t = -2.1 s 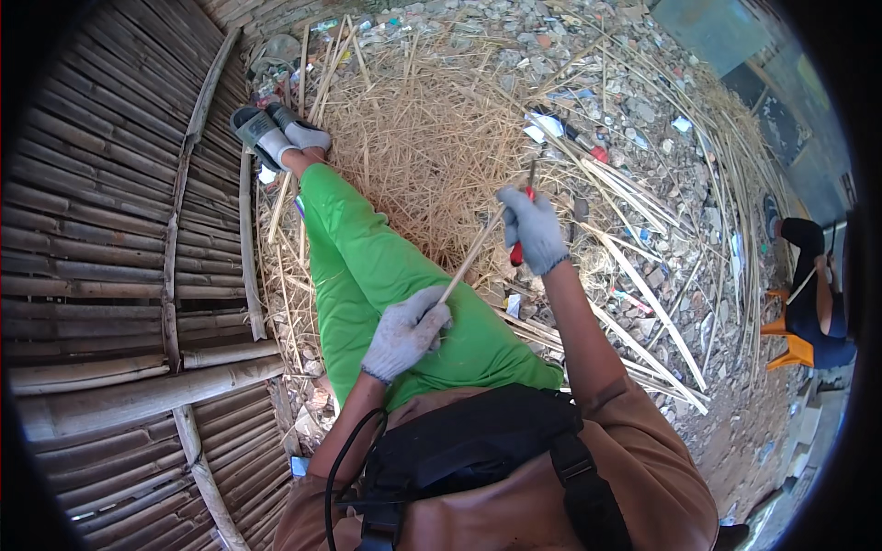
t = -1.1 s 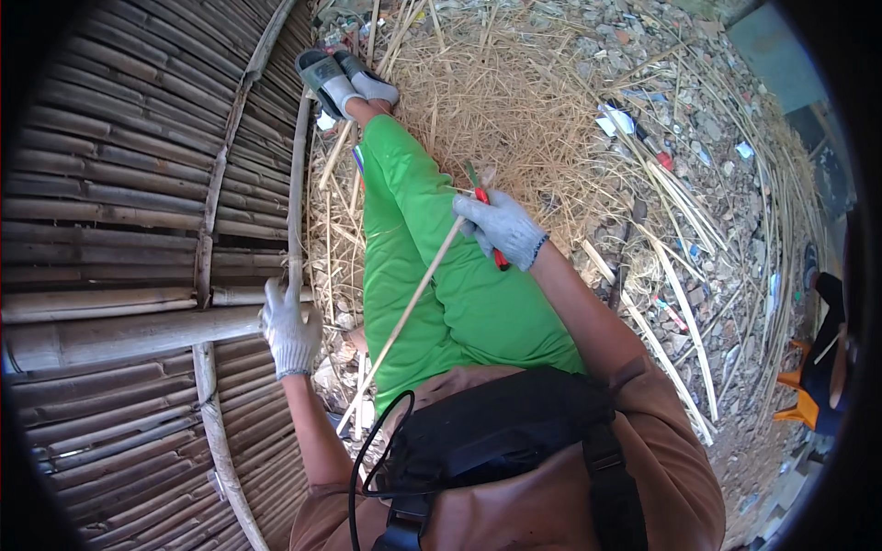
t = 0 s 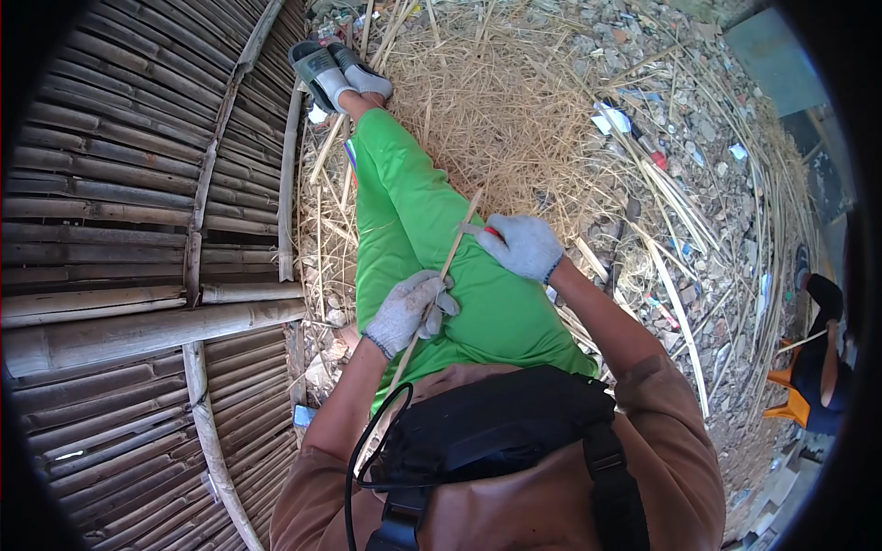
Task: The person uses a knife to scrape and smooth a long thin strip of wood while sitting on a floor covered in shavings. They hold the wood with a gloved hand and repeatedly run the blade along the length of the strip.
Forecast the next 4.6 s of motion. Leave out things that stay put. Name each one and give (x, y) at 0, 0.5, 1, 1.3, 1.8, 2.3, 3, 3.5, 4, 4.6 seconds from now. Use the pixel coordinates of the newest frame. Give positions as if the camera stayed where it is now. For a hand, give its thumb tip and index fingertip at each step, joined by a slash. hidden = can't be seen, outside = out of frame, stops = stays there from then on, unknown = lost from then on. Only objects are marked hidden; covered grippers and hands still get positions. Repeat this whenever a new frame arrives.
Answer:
long thin bamboo strip: (440, 281) (441, 278) (437, 297) (443, 288) (450, 279) (442, 296) (451, 282) (445, 301) (455, 278) (455, 299)
left hand: (437, 280)/(449, 287) (440, 281)/(449, 290) (427, 308)/(438, 321) (436, 295)/(448, 308) (448, 285)/(456, 295) (437, 305)/(447, 317) (450, 289)/(457, 300) (436, 309)/(445, 322) (455, 286)/(463, 296) (444, 304)/(453, 320)
right hand: (479, 239)/(499, 238) (475, 226)/(500, 234) (513, 192)/(525, 207) (510, 209)/(523, 218) (476, 223)/(502, 237) (539, 191)/(549, 209) (476, 227)/(499, 235) (576, 172)/(583, 191) (482, 226)/(501, 234) (563, 167)/(568, 187)

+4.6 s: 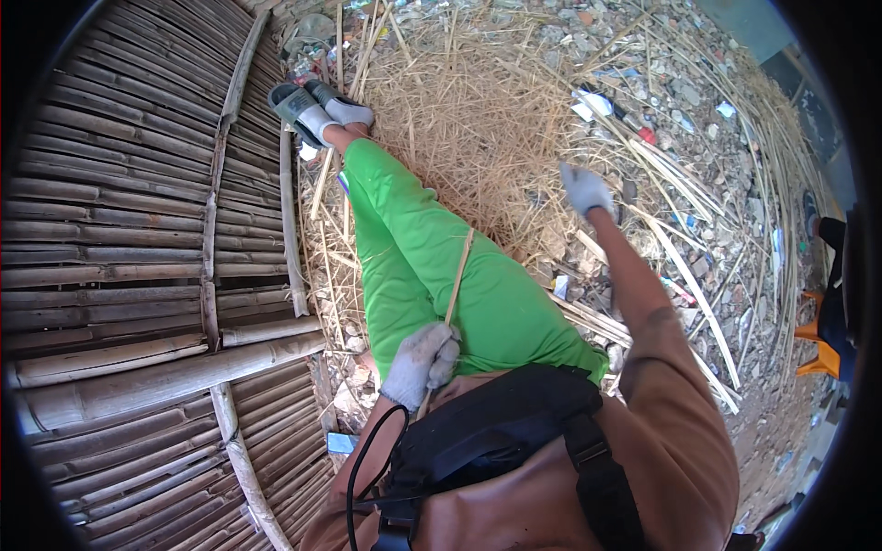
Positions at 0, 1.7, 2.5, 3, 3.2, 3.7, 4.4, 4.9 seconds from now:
long thin bamboo strip: (449, 315) (448, 316) (450, 306) (451, 309) (451, 314) (444, 312) (433, 275) (426, 297)
red-handled knife: hidden hidden hidden (479, 245) (478, 242) (476, 234) (459, 227) (461, 240)
left hand: (440, 323)/(452, 336) (439, 323)/(451, 331) (450, 317)/(455, 327) (447, 316)/(455, 324) (443, 320)/(456, 329) (437, 335)/(446, 342) (431, 298)/(433, 306) (416, 346)/(417, 357)
right hand: (537, 164)/(548, 182) (500, 193)/(520, 207) (491, 207)/(516, 222) (467, 247)/(492, 252) (495, 201)/(514, 216) (462, 239)/(488, 246) (449, 236)/(474, 237) (447, 246)/(475, 252)

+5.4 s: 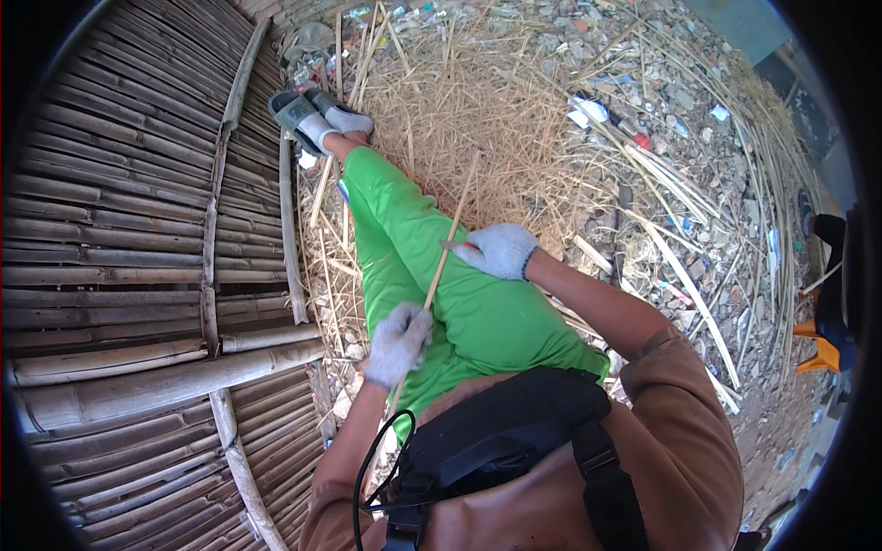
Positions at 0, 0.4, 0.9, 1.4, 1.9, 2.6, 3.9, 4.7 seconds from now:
long thin bamboo strip: (436, 281) (437, 279) (422, 321) (437, 282) (411, 332) (411, 355) (444, 322) (462, 277)
red-handled knife: (469, 247) (472, 246) (472, 244) (469, 248) (467, 248) (468, 249) (499, 221) (495, 235)
left hand: (428, 315)/(428, 326) (425, 316)/(425, 326) (401, 383)/(402, 392) (422, 320)/(420, 334) (384, 416)/(384, 422) (415, 387)/(414, 394) (438, 364)/(435, 373) (445, 326)/(447, 337)
right hand: (454, 251)/(480, 259) (456, 249)/(483, 258) (456, 251)/(482, 257) (451, 251)/(484, 264) (449, 253)/(478, 263) (455, 257)/(485, 259) (484, 229)/(509, 232) (480, 240)/(507, 254)

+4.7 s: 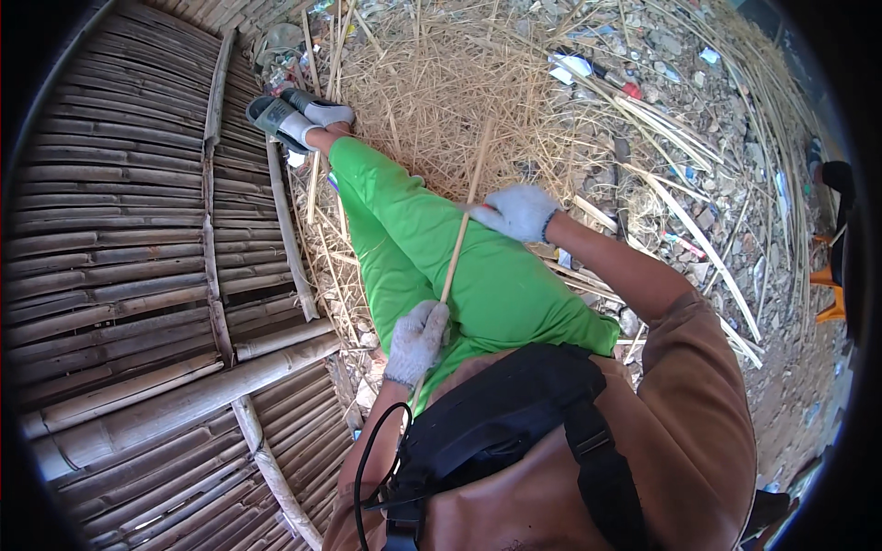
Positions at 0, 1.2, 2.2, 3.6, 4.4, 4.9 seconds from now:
long thin bamboo strip: (456, 255) (438, 271) (432, 288) (439, 259) (438, 251) (421, 316)
red-handled knife: (485, 207) (471, 230) stops
left hand: (445, 306)/(449, 317) (431, 313)/(427, 323) (425, 343)/(418, 350) (431, 294)/(421, 302) (434, 279)/(425, 287) (397, 396)/(388, 406)
right hand: (469, 214)/(502, 224) (454, 239)/(491, 241) stops

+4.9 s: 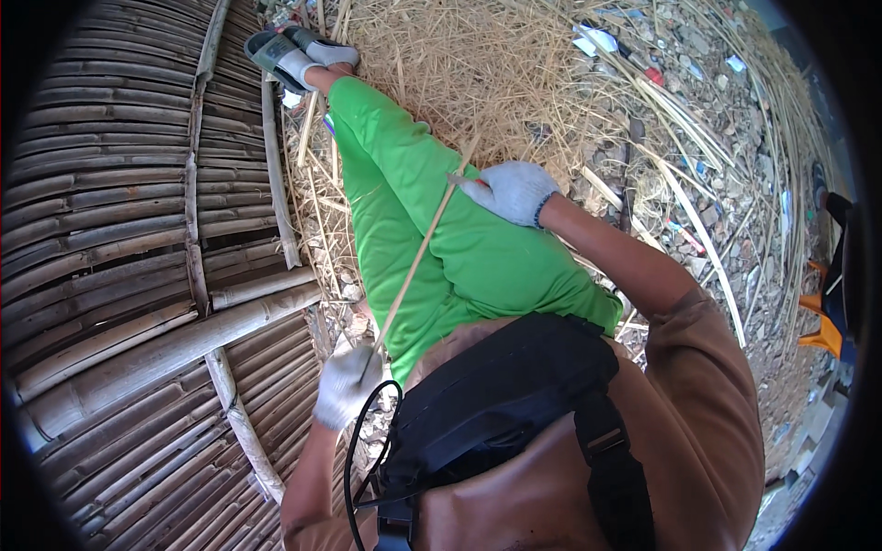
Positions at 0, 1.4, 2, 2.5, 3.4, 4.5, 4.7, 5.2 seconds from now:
long thin bamboo strip: (412, 270) (423, 239) (410, 266) (424, 227) (414, 249) (421, 227) (433, 202) (390, 284)
left hand: (379, 356)/(370, 365) (396, 313)/(387, 321) (379, 345)/(368, 353) (405, 278)/(394, 285) (387, 320)/(379, 325) (397, 282)/(386, 284) (420, 232)/(409, 233) (345, 376)/(342, 376)

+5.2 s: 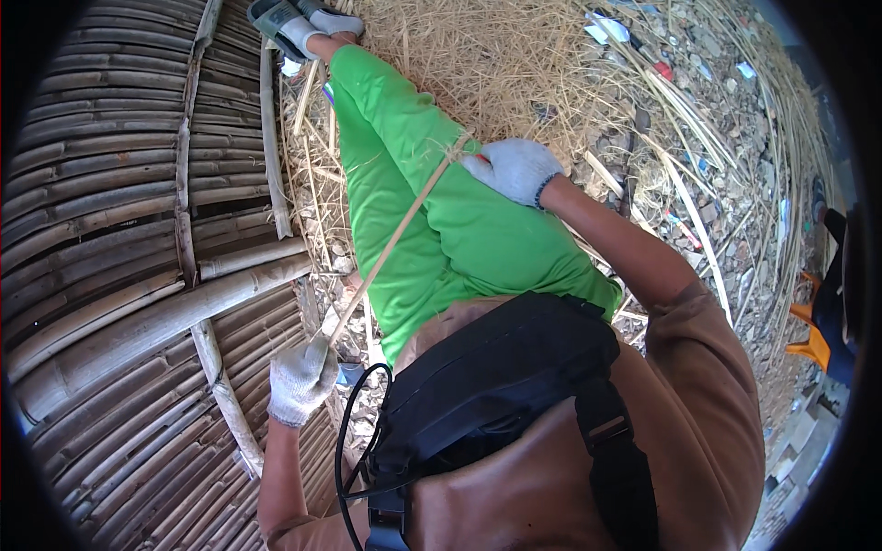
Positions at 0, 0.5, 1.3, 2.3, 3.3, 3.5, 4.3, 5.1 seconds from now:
long thin bamboo strip: (384, 256) (439, 165) (422, 197) (421, 187) (429, 177) (426, 181) (433, 169) (403, 219)
left hand: (334, 351)/(332, 352) (414, 211)/(404, 208) (387, 259)/(381, 265) (397, 232)/(386, 234) (410, 215)/(399, 213) (403, 220)/(395, 215) (410, 208)/(403, 203) (360, 301)/(355, 293)

